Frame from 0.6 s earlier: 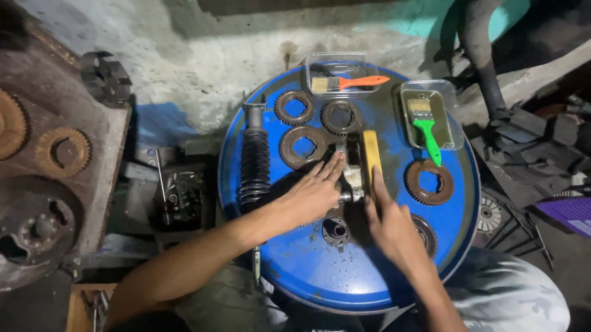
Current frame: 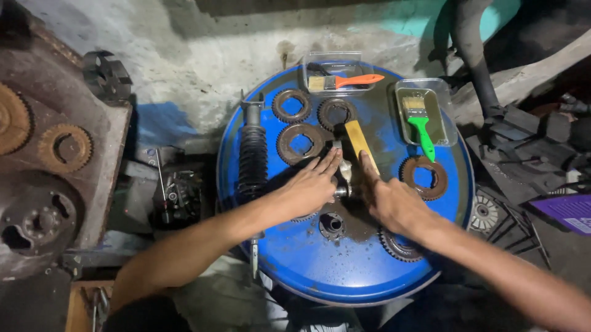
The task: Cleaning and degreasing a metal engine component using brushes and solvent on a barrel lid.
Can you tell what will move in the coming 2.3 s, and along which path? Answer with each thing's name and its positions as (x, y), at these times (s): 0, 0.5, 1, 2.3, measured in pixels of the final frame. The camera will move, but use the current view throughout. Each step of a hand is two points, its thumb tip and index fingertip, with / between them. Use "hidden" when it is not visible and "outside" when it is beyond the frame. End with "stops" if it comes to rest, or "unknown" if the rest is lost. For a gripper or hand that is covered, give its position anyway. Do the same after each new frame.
yellow wooden scrub brush: (368, 164) (374, 179) (378, 174) (376, 168)
right hand: (366, 202)/(361, 158) (371, 214)/(374, 171) (379, 212)/(383, 165) (369, 198)/(376, 151)

